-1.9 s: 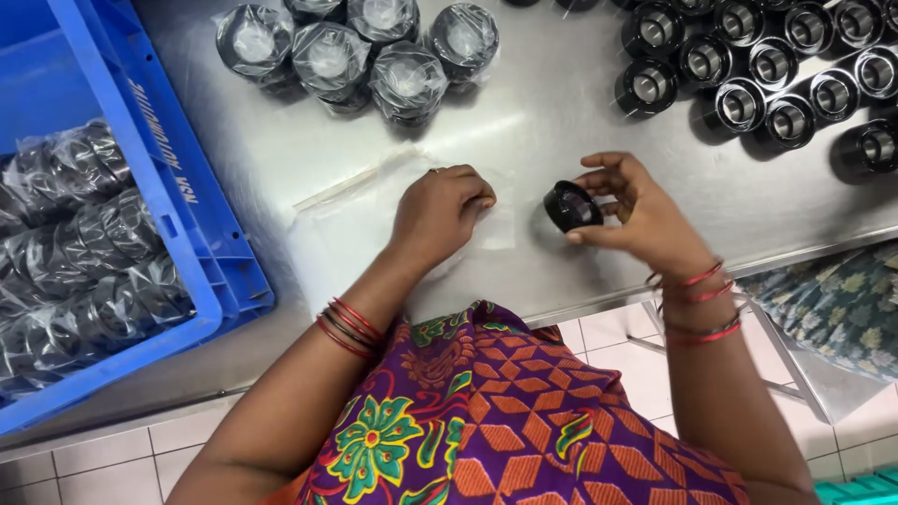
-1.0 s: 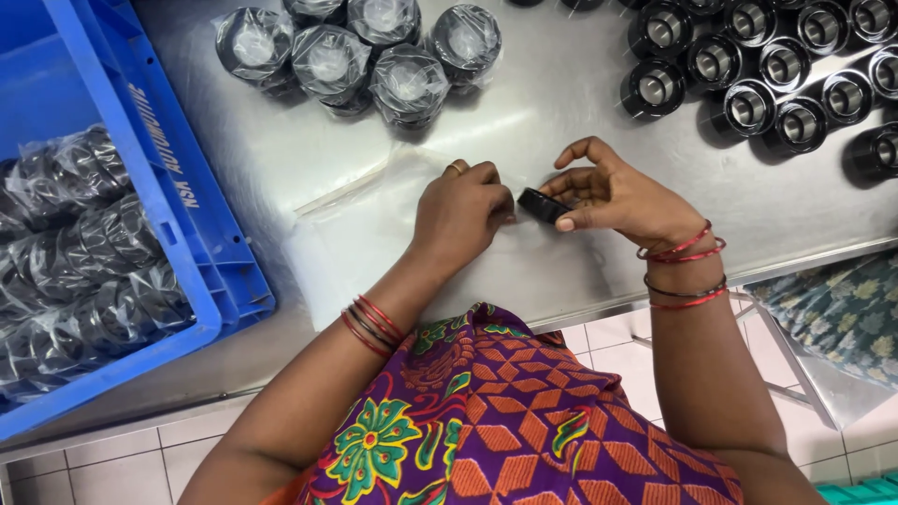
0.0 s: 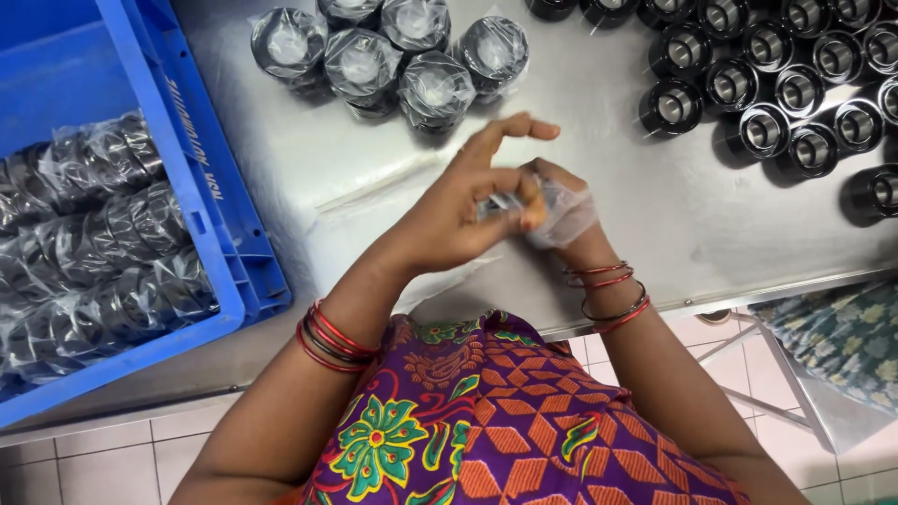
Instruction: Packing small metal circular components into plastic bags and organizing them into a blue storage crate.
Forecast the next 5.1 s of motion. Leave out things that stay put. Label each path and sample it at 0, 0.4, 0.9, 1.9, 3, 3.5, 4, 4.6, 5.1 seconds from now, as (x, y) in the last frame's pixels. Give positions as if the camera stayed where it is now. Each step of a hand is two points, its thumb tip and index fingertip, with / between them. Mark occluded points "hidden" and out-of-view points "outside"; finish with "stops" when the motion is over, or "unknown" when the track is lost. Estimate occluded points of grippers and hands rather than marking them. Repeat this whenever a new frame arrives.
black metal ring: (516, 205) (542, 197) (557, 119) (557, 119) (557, 119) (557, 119) (557, 119) hidden hidden
black metal ring: (671, 108) (671, 108) (670, 109) (479, 201) (470, 224) (489, 191) (529, 200) (552, 113) (552, 113)
black metal ring: hidden hidden hidden (657, 100) (657, 100) (657, 100) (657, 100) (657, 110) (574, 204)
left hand: (531, 213)/(525, 208) (511, 231)/(515, 218) (511, 233)/(508, 227) (459, 182)/(463, 170) (458, 202)/(452, 200) (517, 183)/(507, 187) (507, 229)/(506, 220) (513, 248)/(510, 239) (506, 205)/(504, 201)
right hand: (509, 196)/(510, 172) (537, 204)/(529, 206) (636, 122)/(724, 80) (486, 206)/(504, 186) (456, 267)/(444, 175) (463, 226)/(467, 148) (532, 217)/(513, 192) (630, 130)/(674, 91) (560, 243)/(560, 181)

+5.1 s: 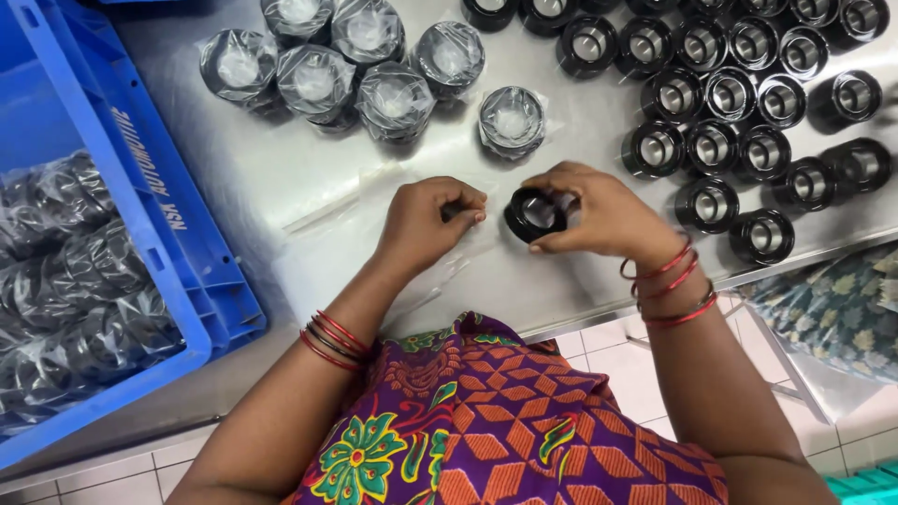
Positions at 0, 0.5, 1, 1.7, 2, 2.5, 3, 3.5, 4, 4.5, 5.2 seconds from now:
black metal ring: (536, 215) (451, 209) (485, 212) (509, 114) stops
black metal ring: (586, 46) (586, 46) (586, 46) (584, 58) (570, 136) (448, 219) (473, 217) (503, 240) (545, 174) stops
black metal ring: (654, 149) (654, 149) (654, 149) (654, 149) (654, 149) (654, 149) (654, 149) (654, 149) (644, 143) (553, 248) (488, 220)
left hand: (478, 216)/(476, 211) (491, 198)/(489, 195) (478, 237)/(468, 225) (476, 259)/(478, 252) (470, 219)/(468, 218) (478, 218)/(478, 214) (518, 208)/(507, 199) (488, 260)/(487, 251) (486, 269)/(488, 262) (495, 237)/(492, 233) (516, 195)/(513, 197)
right hand: (534, 249)/(529, 187) (481, 260)/(478, 171) (506, 212)/(491, 195) (570, 86)/(610, 36) (557, 168)/(578, 113) (516, 240)/(506, 191) (464, 238)/(468, 176) (509, 250)/(499, 241) (620, 160)/(661, 115) (561, 278)/(548, 226) (484, 255)/(492, 187)

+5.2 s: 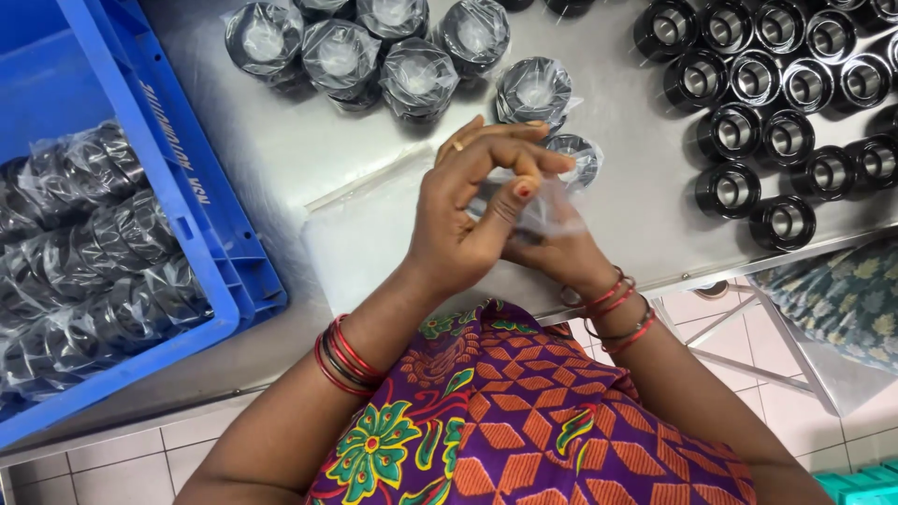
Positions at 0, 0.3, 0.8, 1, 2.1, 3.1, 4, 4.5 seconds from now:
black metal ring: (508, 203) (516, 199) (572, 156) (557, 165) stops
black metal ring: (728, 189) (728, 189) (728, 189) (728, 189) (491, 227) (449, 197) (381, 228) (411, 207)
left hand: (534, 180)/(530, 182) (503, 239)/(500, 225) (474, 232)/(477, 220) (491, 260)/(499, 257) (490, 219)/(485, 217) (403, 204)/(399, 200) (407, 240)/(395, 236) (399, 257)/(399, 238)
right hand: (496, 242)/(505, 172) (516, 210)/(515, 186) (589, 184)/(583, 158) (644, 193)/(659, 151) (552, 235)/(556, 204) (487, 201)/(474, 176) (425, 233)/(401, 189) (411, 216)/(419, 218)

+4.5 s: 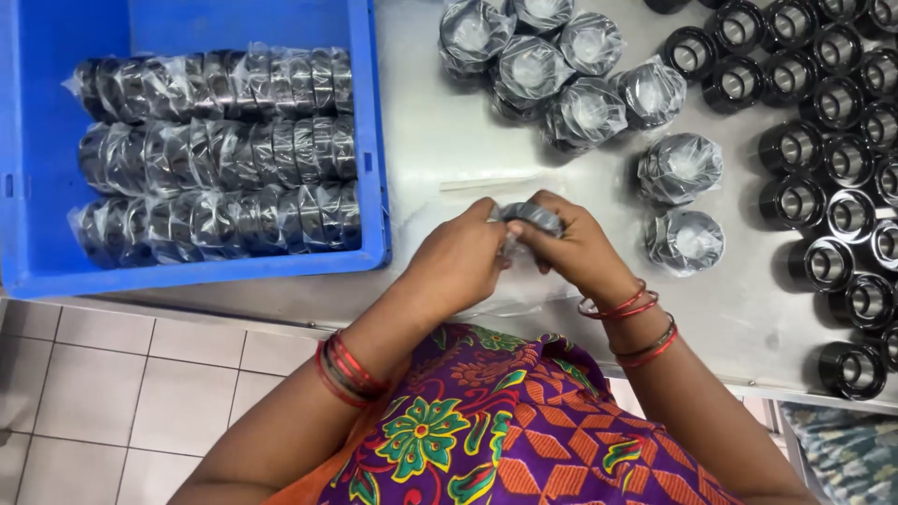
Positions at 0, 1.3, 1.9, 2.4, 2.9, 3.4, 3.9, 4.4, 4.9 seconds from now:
black metal ring: (529, 222) (539, 238) stops
stack of bagged rings: (474, 36) (434, 61) outside outside (241, 38) (221, 33) (197, 26) (168, 19) (168, 19)
stack of bagged rings: (529, 74) (517, 75) outside outside (288, 19) (269, 7) (235, 33) (238, 24) (238, 24)
stack of bagged rings: (586, 114) (586, 114) (586, 114) (586, 114) (586, 114) (586, 114) (586, 114) (613, 149) (622, 107)
stack of bagged rings: (540, 11) (540, 11) (540, 11) (540, 11) (540, 11) (540, 11) (540, 11) (600, 36) (557, 56)
left hand: (494, 262)/(499, 245) (475, 94)/(479, 59) (526, 36)/outside outside outside (284, 40)/outside (263, 23)/outside (561, 61)/(594, 22) (548, 102)/(544, 30)
right hand: (516, 230)/(518, 235) (507, 95)/(521, 15) (544, 29)/outside outside outside outside (631, 165)/(597, 100) (606, 164)/(579, 141) (583, 146)/(601, 82)

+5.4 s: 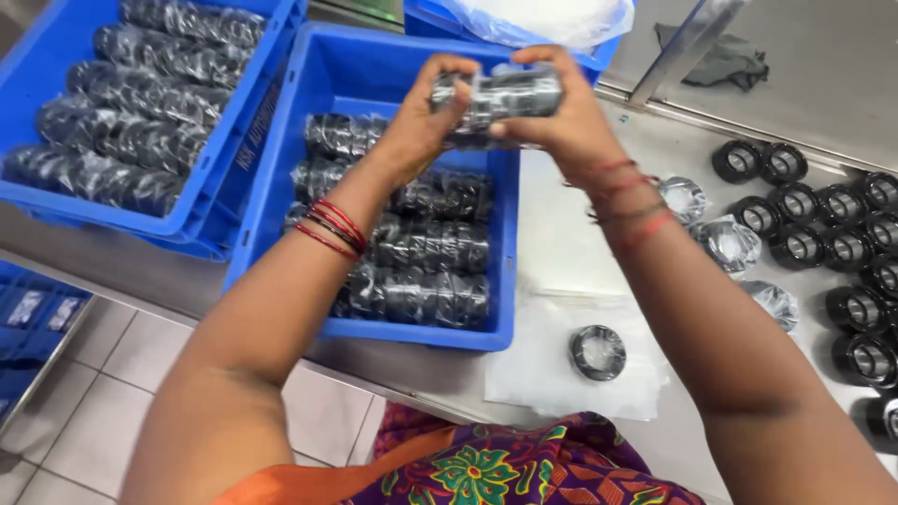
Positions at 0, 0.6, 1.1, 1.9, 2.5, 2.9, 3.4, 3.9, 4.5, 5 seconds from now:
black metal ring: (769, 304) (769, 304) (769, 304) (769, 304) (769, 304) (769, 304) (722, 333) (687, 324) (522, 78) (394, 80)
stack of bagged rings: (526, 95) (463, 134) (455, 139) (441, 149) (431, 156) (434, 157) stops
stack of bagged rings: (463, 101) (434, 132) hidden hidden hidden hidden (389, 153) stops
stack of bagged rings: (679, 201) (679, 201) (679, 201) (679, 201) (679, 201) (679, 201) (668, 243) (637, 251) (461, 78) (360, 82)
bagged black ring: hidden hidden hidden (688, 167) (453, 155) (458, 162) (479, 173) stops
left hand: (472, 84)/(474, 74) (429, 102)/(448, 96) (474, 170)/(492, 121) (458, 179)/(458, 138) (455, 175)/(460, 137) (457, 168)/(453, 129) (623, 248)/(681, 212) (600, 263)/(631, 242) (479, 62)/(476, 53) (358, 42)/(378, 42)
right hand: (500, 134)/(518, 59) (471, 97)/(463, 109) (438, 76)/(494, 96) (655, 208)/(706, 159) (492, 144)/(491, 93) (813, 334)/(807, 289) (693, 353)/(729, 312) (664, 350)/(673, 302) (502, 120)/(531, 36) (394, 77)/(391, 50)

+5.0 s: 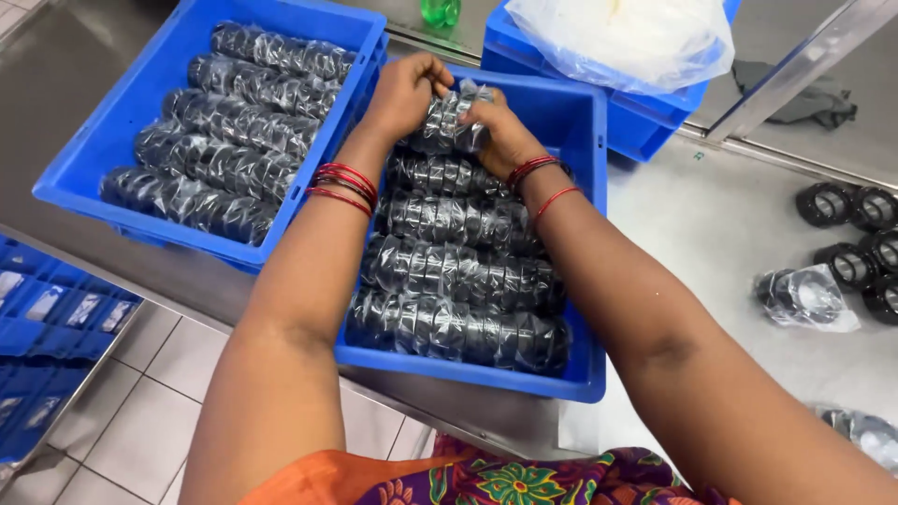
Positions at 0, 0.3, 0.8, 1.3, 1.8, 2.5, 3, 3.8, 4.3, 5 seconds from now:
black metal ring: (467, 119) (461, 123) (461, 129) (455, 146) (447, 172) (447, 172) (447, 172) hidden hidden hidden
black metal ring: (863, 432) (863, 432) (863, 432) (863, 432) (838, 445) (740, 272) (581, 143) (561, 157) (544, 152) hidden
stack of bagged rings: (435, 122) (433, 122) (442, 128) (436, 145) (425, 174) stops
stack of bagged rings: (801, 297) (801, 297) (801, 297) (801, 297) (752, 278) (677, 248) (547, 137) (526, 148) (506, 145) (516, 150)
left hand: (425, 77)/(445, 77) (424, 109)/(441, 99) (427, 116)/(446, 107) (666, 217)/(704, 205) (784, 323)/(799, 326) (682, 313)/(708, 225) (568, 180)/(562, 93) (527, 190)/(538, 123) (495, 110)/(506, 107) (496, 138)/(517, 117)
right hand: (463, 113)/(459, 86) (467, 116)/(465, 120) (455, 135)/(475, 130) outside (779, 447)/(819, 402) (717, 281)/(730, 197) (578, 124)/(575, 95) (552, 132)/(552, 123) (529, 144)/(552, 155) (515, 159)/(540, 154)

